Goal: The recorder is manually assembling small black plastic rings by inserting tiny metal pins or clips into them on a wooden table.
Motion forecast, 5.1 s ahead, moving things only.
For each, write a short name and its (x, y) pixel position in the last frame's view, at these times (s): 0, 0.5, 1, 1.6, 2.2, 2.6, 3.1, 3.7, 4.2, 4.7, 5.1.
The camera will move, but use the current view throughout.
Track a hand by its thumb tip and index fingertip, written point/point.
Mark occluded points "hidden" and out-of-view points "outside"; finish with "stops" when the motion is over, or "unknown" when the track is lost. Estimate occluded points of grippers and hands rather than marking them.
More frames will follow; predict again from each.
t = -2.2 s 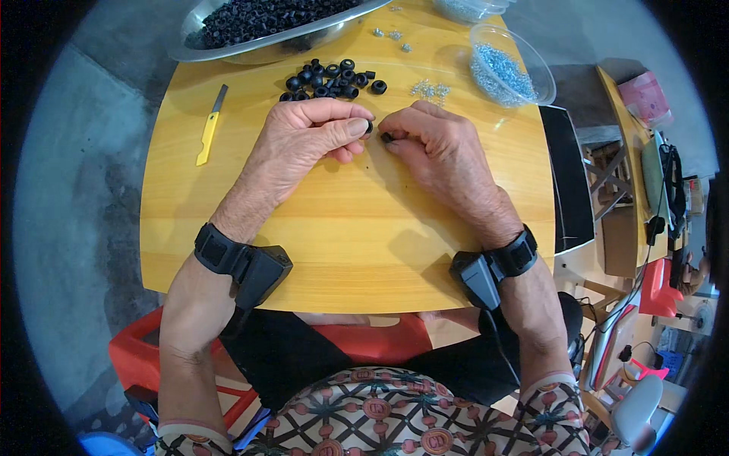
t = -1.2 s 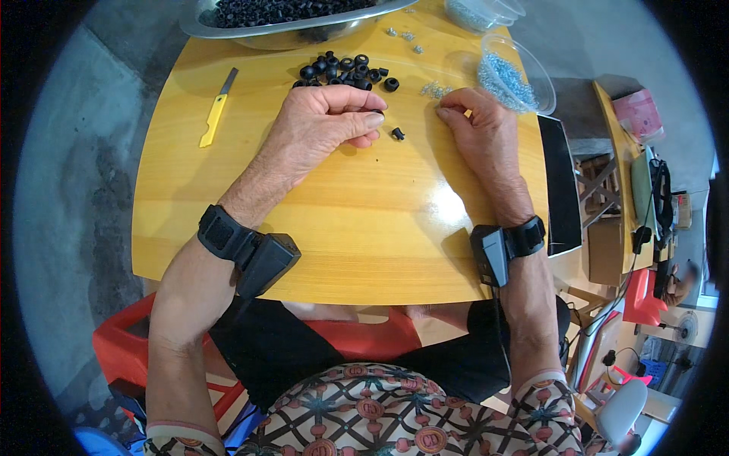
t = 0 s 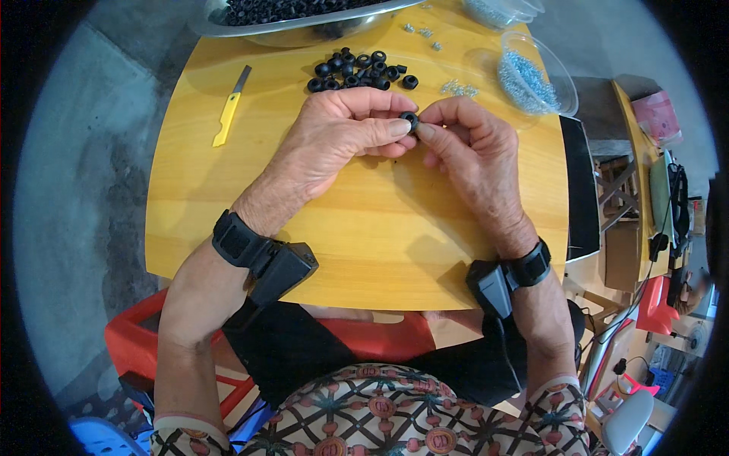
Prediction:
round black plastic shell: (408, 122) (415, 127) (403, 108) (400, 106) (402, 107) (404, 107) (404, 109) (404, 110) (408, 115) stops
small black plastic plunger: (417, 135) (417, 135) (417, 135) (420, 132) (423, 136) (419, 131) (424, 126) (420, 117) (415, 123) stops
left hand: (401, 124)/(410, 106) (405, 126)/(419, 116) (388, 103)/(404, 93) (386, 102)/(402, 92) (386, 103)/(402, 93) (389, 106)/(405, 93) (390, 104)/(403, 95) (392, 107)/(404, 97) (397, 116)/(409, 101) stops
right hand: (421, 131)/(422, 125) (416, 135)/(427, 128) (449, 110)/(454, 106) (432, 137)/(435, 124) (429, 140)/(421, 134) (427, 141)/(436, 121) (431, 135)/(436, 126) (431, 125)/(427, 115) (426, 128)/(423, 116) (422, 133)/(423, 97) (418, 137)/(419, 97)

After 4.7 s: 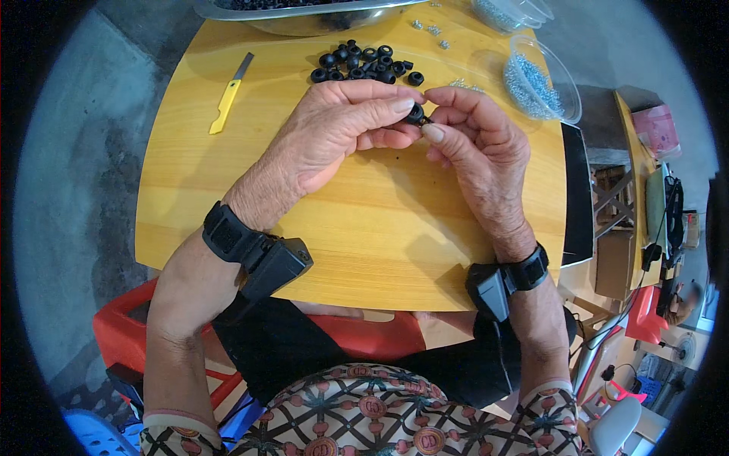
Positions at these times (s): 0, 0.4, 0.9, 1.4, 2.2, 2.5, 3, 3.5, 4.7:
round black plastic shell: (415, 114) (414, 117) (413, 126) (412, 132) (413, 128) (412, 136) (419, 129) (420, 123) (408, 128)
small black plastic plunger: (426, 121) (424, 124) (417, 135) (417, 138) (414, 138) (415, 137) (417, 136) (419, 135) hidden
left hand: (402, 104)/(416, 96) (405, 106)/(415, 93) (410, 115)/(418, 100) (407, 119)/(417, 111) (411, 118)/(406, 146) (413, 124)/(401, 153) (413, 116)/(411, 145) (414, 111)/(409, 143) (415, 135)/(402, 151)
right hand: (427, 130)/(431, 94) (422, 134)/(427, 94) (415, 146)/(413, 115) (414, 149)/(413, 118) (415, 146)/(416, 118) (415, 148)/(414, 122) (414, 144)/(415, 118) (411, 148)/(415, 110) (409, 148)/(418, 121)

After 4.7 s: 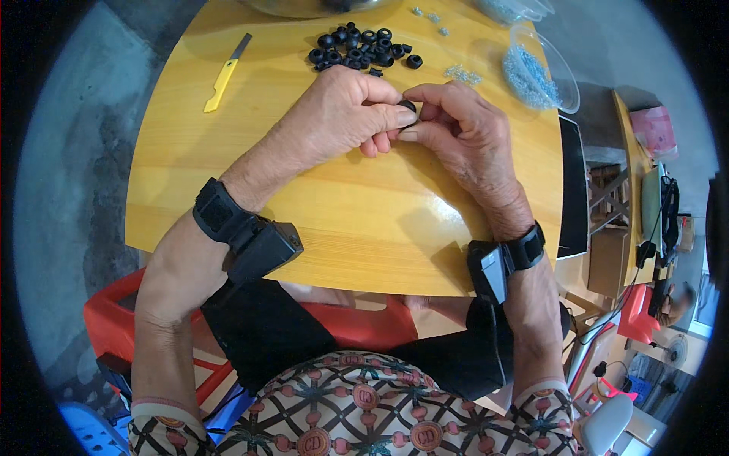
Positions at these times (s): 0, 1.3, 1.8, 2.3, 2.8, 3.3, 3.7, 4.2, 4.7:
round black plastic shell: (407, 109) hidden hidden hidden hidden hidden (408, 134) (407, 129) (407, 124)
left hand: (414, 117)/(400, 133) (393, 138)/(398, 131) (405, 146)/(392, 138) (395, 153)/(395, 146) (399, 147)/(401, 140) (405, 139)/(398, 127) (409, 145)/(400, 133) (409, 145)/(400, 127) (415, 128)/(405, 119)
right hand: (406, 130)/(416, 103) (407, 135)/(417, 135) (410, 122)/(428, 131) (408, 142)/(430, 150) (405, 133)/(426, 145) (405, 126)/(419, 135) (412, 30)/(386, 42) (352, 66)/(348, 91) (400, 45)/(375, 52)

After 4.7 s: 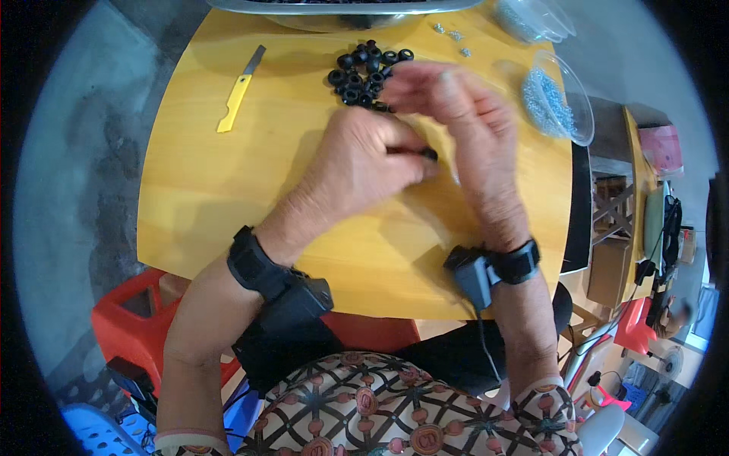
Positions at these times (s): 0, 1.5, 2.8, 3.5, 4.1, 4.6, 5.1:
round black plastic shell: (426, 155) (438, 139) (433, 141) (592, 190) hidden hidden hidden
small black plastic plunger: (397, 101) (397, 101) (397, 101) (397, 101) (401, 109) (417, 130) (422, 127)
left hand: (434, 160)/(424, 149) (430, 124)/(425, 154) (433, 132)/(420, 158) (370, 96)/(379, 80) (391, 111)/(398, 99) (409, 128)/(416, 119) (414, 130)/(426, 120)
right hand: (428, 80)/(399, 82) (431, 159)/(432, 120) (437, 151)/(441, 131) (591, 198)/(591, 187) (605, 194)/(594, 176) (497, 120)/(501, 118) (475, 138)/(474, 137)

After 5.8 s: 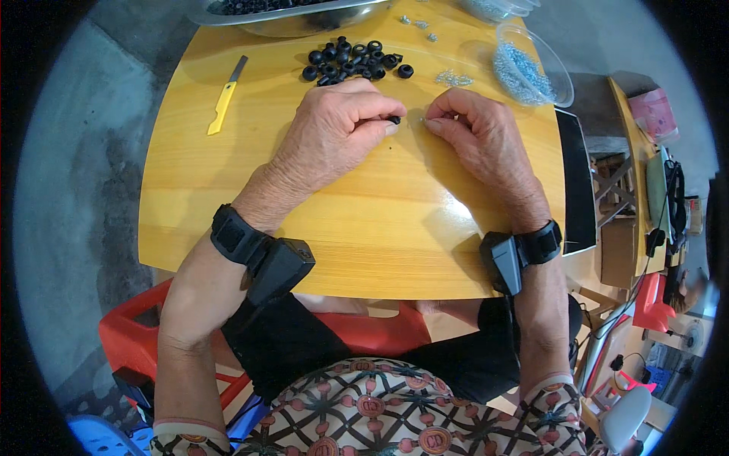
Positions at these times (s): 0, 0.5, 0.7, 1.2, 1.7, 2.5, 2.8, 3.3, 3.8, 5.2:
tiny metal spring: (423, 120) (423, 119) (436, 109) (439, 107) (435, 102) (430, 105) (417, 112) (414, 110) (416, 114) (420, 112)
round black plastic shell: (404, 71) (404, 71) (404, 71) (404, 71) (404, 71) (400, 74) (396, 104) (403, 94) (397, 100) (411, 113)
left hand: (384, 122)/(393, 110) (379, 123)/(389, 108) (349, 89)/(359, 75) (362, 94)/(371, 77) (371, 86)/(387, 67) (393, 80)/(400, 67) (388, 110)/(391, 96) (403, 99)/(405, 91) (393, 112)/(401, 91) (407, 121)/(412, 105)
right hand: (435, 124)/(438, 118) (435, 122)/(437, 118) (448, 113)/(451, 111) (450, 110)/(454, 108) (443, 106)/(448, 105) (441, 107)/(447, 106) (430, 119)/(430, 116) (427, 117)/(427, 115) (429, 120)/(433, 118) (420, 121)/(429, 113)

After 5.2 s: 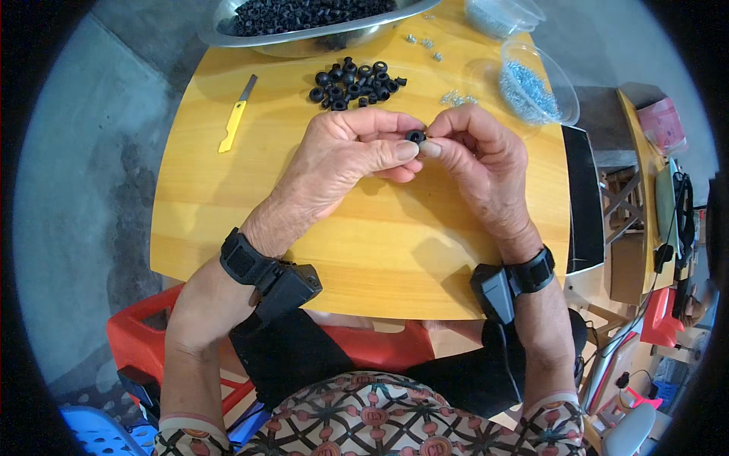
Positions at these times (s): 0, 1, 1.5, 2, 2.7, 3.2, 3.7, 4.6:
small black plastic plunger: hidden (393, 151) (412, 145) (427, 123) (420, 126) (415, 131) (415, 138) hidden
round black plastic shell: (415, 137) (390, 104) (392, 105) (394, 110) (400, 118) (404, 124) (408, 130) (410, 132)
left hand: (409, 146)/(417, 128) (378, 105)/(391, 94) (378, 106)/(391, 95) (380, 111)/(393, 98) unknown
right hand: (423, 145)/(431, 137) (404, 154)/(403, 144) (419, 147)/(413, 137) (432, 121)/(428, 120) (427, 129)/(427, 121) (419, 137)/(422, 126) (414, 142)/(416, 122) (410, 147)/(405, 121)

